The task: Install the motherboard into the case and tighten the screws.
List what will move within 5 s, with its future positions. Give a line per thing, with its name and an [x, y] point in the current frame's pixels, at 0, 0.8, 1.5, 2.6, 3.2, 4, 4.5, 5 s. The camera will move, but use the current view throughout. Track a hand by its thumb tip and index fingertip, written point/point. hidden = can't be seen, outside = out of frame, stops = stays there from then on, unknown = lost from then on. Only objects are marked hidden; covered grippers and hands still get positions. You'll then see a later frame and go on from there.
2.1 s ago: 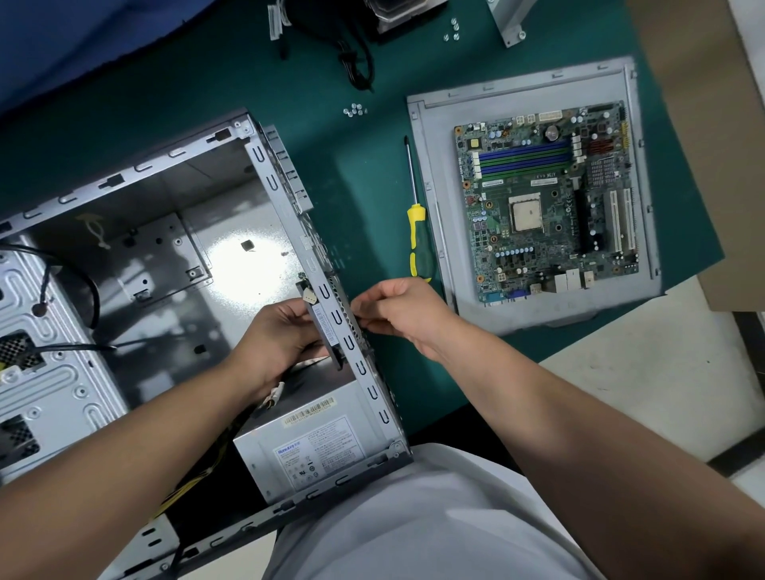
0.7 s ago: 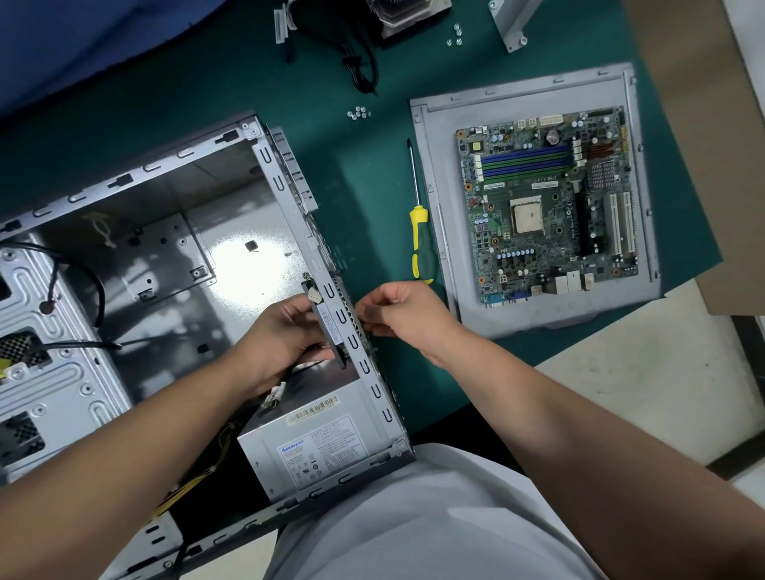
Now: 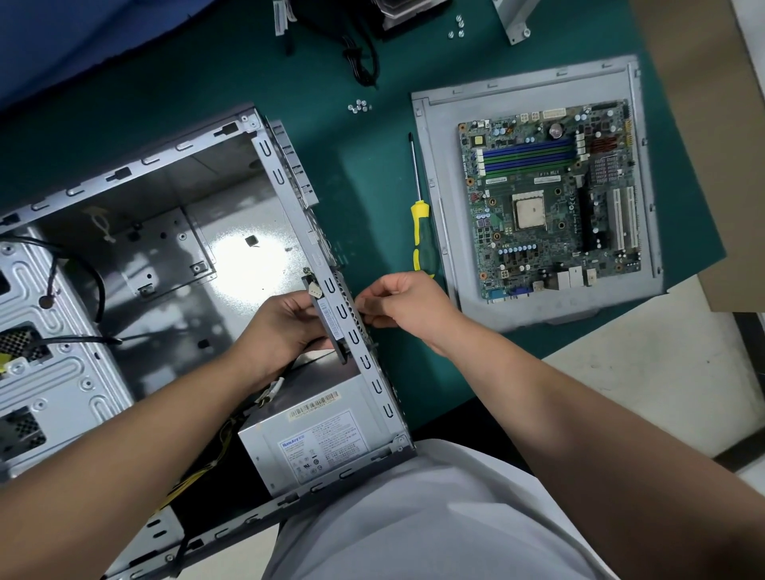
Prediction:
right hand: [357, 305]/[358, 304] [359, 304]/[360, 305] [360, 303]/[362, 306] [358, 302]/[360, 306] [366, 312]/[351, 308] stops

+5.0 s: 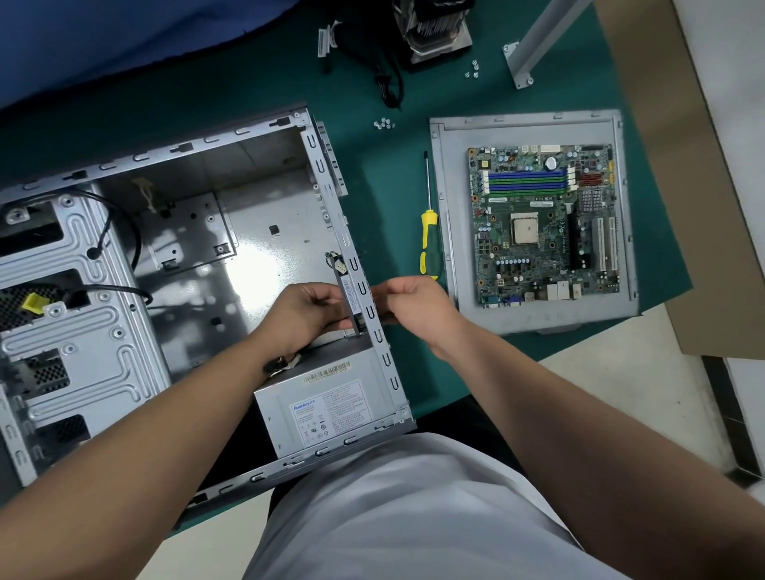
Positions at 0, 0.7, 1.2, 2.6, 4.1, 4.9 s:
yellow and green screwdriver: [429, 216] [429, 216] [429, 216] [437, 232] [440, 277] [437, 264]
right hand: [376, 306]/[362, 298] [387, 307]/[366, 298] [380, 300]/[367, 294] [437, 245]/[448, 215] [472, 256]/[481, 252] [491, 227]/[479, 225]

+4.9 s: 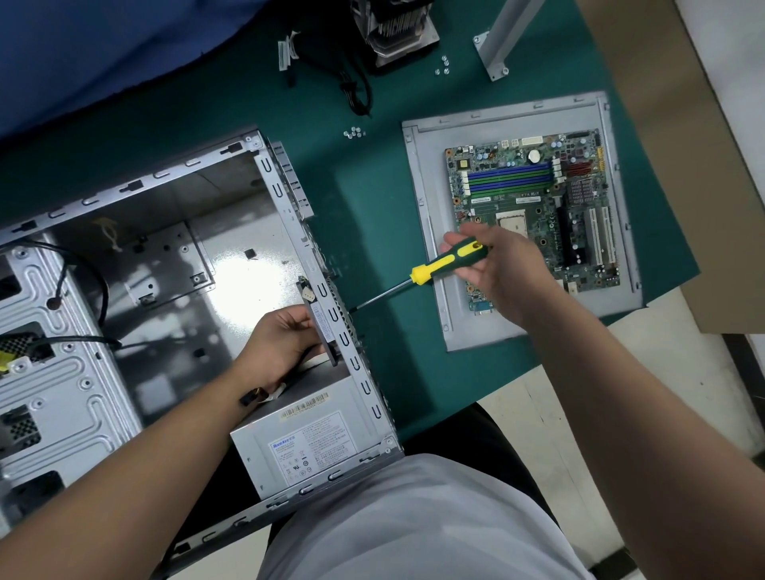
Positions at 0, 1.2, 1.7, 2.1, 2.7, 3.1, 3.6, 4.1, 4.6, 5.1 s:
yellow and green screwdriver: [422, 274] [421, 272] [421, 274] [422, 275] [413, 230] [375, 238] [370, 245] stops
right hand: [473, 231]/[461, 229] [470, 229]/[454, 229] [456, 229]/[454, 243] [455, 237]/[456, 242] [448, 238]/[450, 239] [389, 267]/[400, 250] [382, 219]/[396, 212] [373, 135]/[368, 128] [374, 154]/[373, 154] [375, 314]/[366, 306]

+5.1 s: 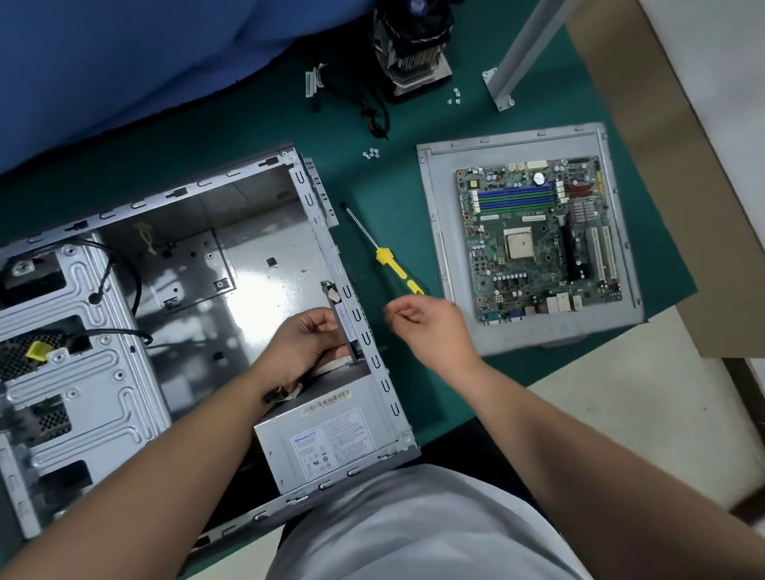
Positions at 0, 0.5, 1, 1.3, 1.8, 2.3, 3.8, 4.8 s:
left hand: [345, 341]/[349, 335] [336, 351]/[347, 338] [338, 350]/[351, 344] [336, 347]/[353, 347] [334, 349]/[350, 353] stops
right hand: [389, 320]/[381, 312] [380, 341]/[378, 339] [375, 340]/[374, 337] [373, 342]/[372, 337] [375, 343]/[373, 338] [371, 343]/[371, 337] [371, 341]/[371, 337] [382, 349]/[370, 337]

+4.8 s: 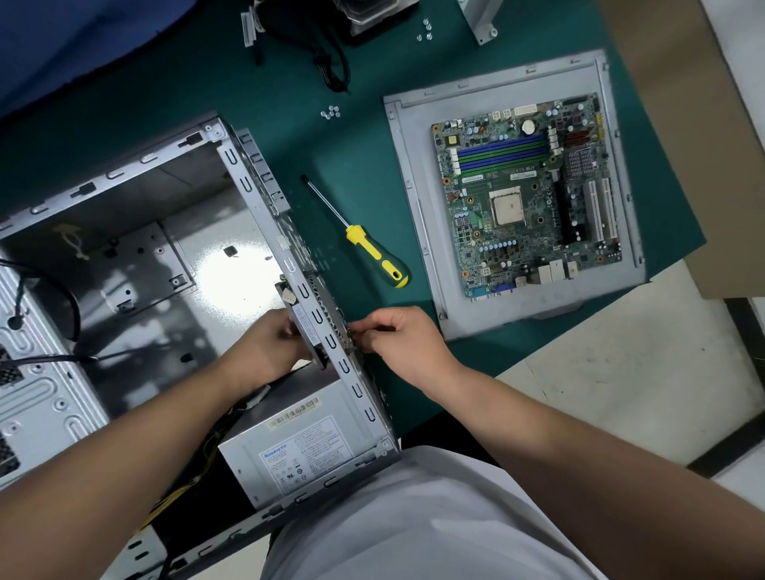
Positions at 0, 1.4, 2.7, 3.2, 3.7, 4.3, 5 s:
yellow and green screwdriver: [356, 234] [356, 234] [424, 233] [424, 278] [423, 281] [420, 277] [425, 283]
right hand: [361, 338]/[347, 328] [375, 282]/[384, 264] [443, 213]/[487, 170] [445, 257]/[475, 229] [443, 258]/[467, 242] [464, 222]/[455, 233] [476, 234]/[457, 237]

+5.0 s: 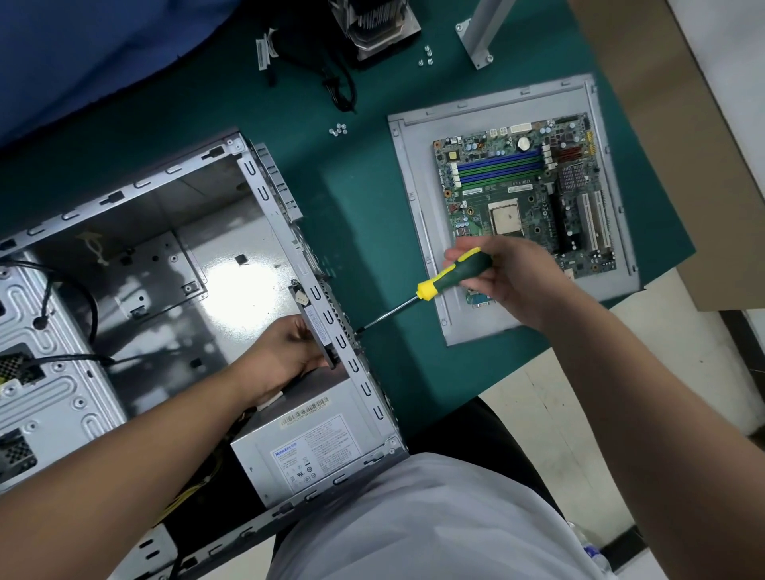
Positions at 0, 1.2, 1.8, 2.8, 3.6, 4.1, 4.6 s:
right hand: [476, 242]/[458, 246] [473, 237]/[455, 252] [469, 245]/[456, 267] [475, 233]/[452, 252] [462, 232]/[451, 252] [473, 246]/[455, 244] [466, 238]/[450, 239]

